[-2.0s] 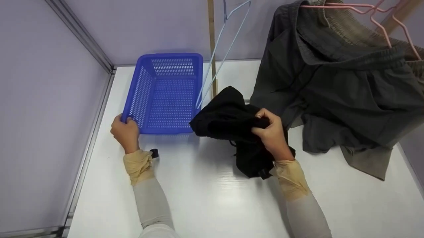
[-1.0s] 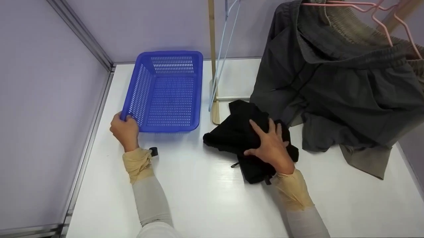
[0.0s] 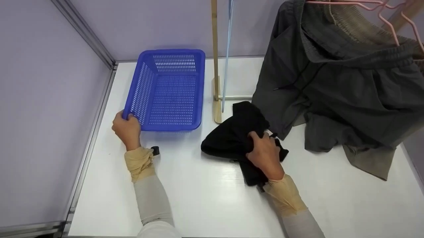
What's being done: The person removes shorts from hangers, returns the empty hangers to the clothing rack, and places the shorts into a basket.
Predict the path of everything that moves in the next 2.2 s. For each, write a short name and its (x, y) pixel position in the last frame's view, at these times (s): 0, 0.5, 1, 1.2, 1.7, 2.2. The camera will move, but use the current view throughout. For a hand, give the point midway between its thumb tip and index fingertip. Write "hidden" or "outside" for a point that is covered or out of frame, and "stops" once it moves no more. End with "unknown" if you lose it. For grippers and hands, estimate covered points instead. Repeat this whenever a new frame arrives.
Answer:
black shorts: (241, 139) (237, 142) (227, 140) (219, 138) (196, 130) (169, 102)
right hand: (249, 143) (248, 144) (244, 141) (238, 140) (219, 132) (196, 105)

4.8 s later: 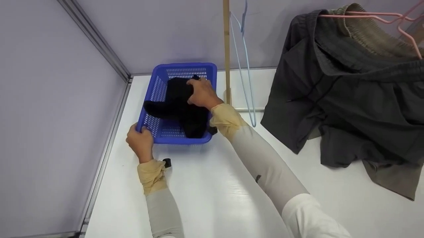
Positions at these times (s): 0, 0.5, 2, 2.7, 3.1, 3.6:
black shorts: (182, 106) (180, 106) (199, 108) stops
dark grey shorts: (348, 101) (348, 101) (348, 101) (348, 101) (348, 101) (358, 95)
left hand: (143, 124) (143, 124) (143, 124) (189, 82) (223, 66) (237, 59)
right hand: (189, 92) (187, 90) (265, 135) (367, 80) outside (420, 69)

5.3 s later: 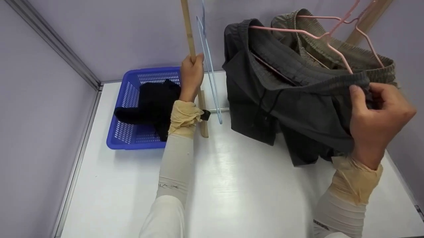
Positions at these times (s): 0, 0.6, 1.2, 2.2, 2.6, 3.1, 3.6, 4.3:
dark grey shorts: (295, 102) (287, 118) (273, 136) (260, 140) (260, 141) (259, 142) stops
pink hanger: (325, 43) (302, 72) (281, 105) (256, 116) (254, 117) (253, 118) (250, 119) (246, 121)
left hand: (201, 61) (200, 61) (204, 86) (207, 119) (209, 121) (210, 121) (212, 123) (221, 125)
right hand: (359, 84) (340, 104) (322, 119) (291, 120) (288, 120) (286, 120) (281, 120) (276, 121)

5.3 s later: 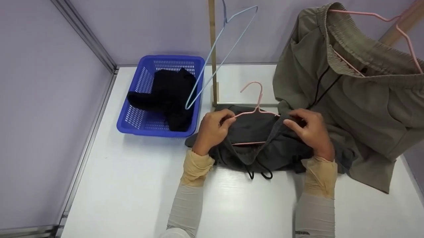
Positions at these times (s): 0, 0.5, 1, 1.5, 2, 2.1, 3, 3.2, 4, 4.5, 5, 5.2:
dark grey shorts: (267, 144) (265, 145) (264, 145) (263, 146) (263, 145) (263, 145) (266, 140) (267, 139) (268, 137) stops
pink hanger: (256, 118) (256, 118) (255, 118) (253, 117) (249, 115) (249, 115) (247, 111) (247, 110) (244, 106) (242, 105) stops
left hand: (235, 118) (235, 119) (231, 120) (236, 116) (233, 116) (232, 116) (230, 114) (230, 114) (226, 111) (222, 108) (218, 107) (217, 107)
right hand: (285, 117) (274, 115) (284, 115) (292, 116) (296, 114) (299, 113) (321, 106) (325, 105) (332, 106) (341, 106) stops

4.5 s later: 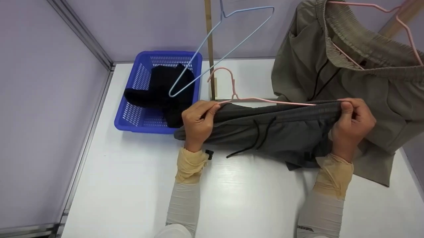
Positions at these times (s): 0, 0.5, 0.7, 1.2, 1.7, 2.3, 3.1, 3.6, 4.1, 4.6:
dark grey shorts: (266, 131) (267, 130) (267, 130) (266, 131) (265, 131) (264, 133) (260, 136) stops
right hand: (340, 100) (343, 100) (341, 101) (338, 100) (331, 101) (321, 99) (303, 103) (318, 97) (346, 92) (302, 97)

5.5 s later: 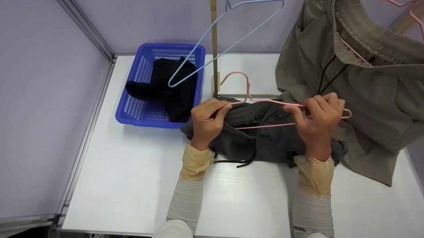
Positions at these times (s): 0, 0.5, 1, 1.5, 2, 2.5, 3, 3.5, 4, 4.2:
pink hanger: (253, 107) (255, 108) (258, 108) (262, 107) (268, 106) (274, 106) (281, 105) (288, 105) (291, 105) (292, 105)
left hand: (232, 105) (234, 105) (234, 106) (229, 105) (225, 103) (220, 101) (215, 100) (215, 100) (211, 98) (211, 98)
right hand: (295, 109) (298, 110) (301, 109) (305, 110) (312, 110) (317, 111) (325, 111) (332, 110) (335, 109) (336, 109)

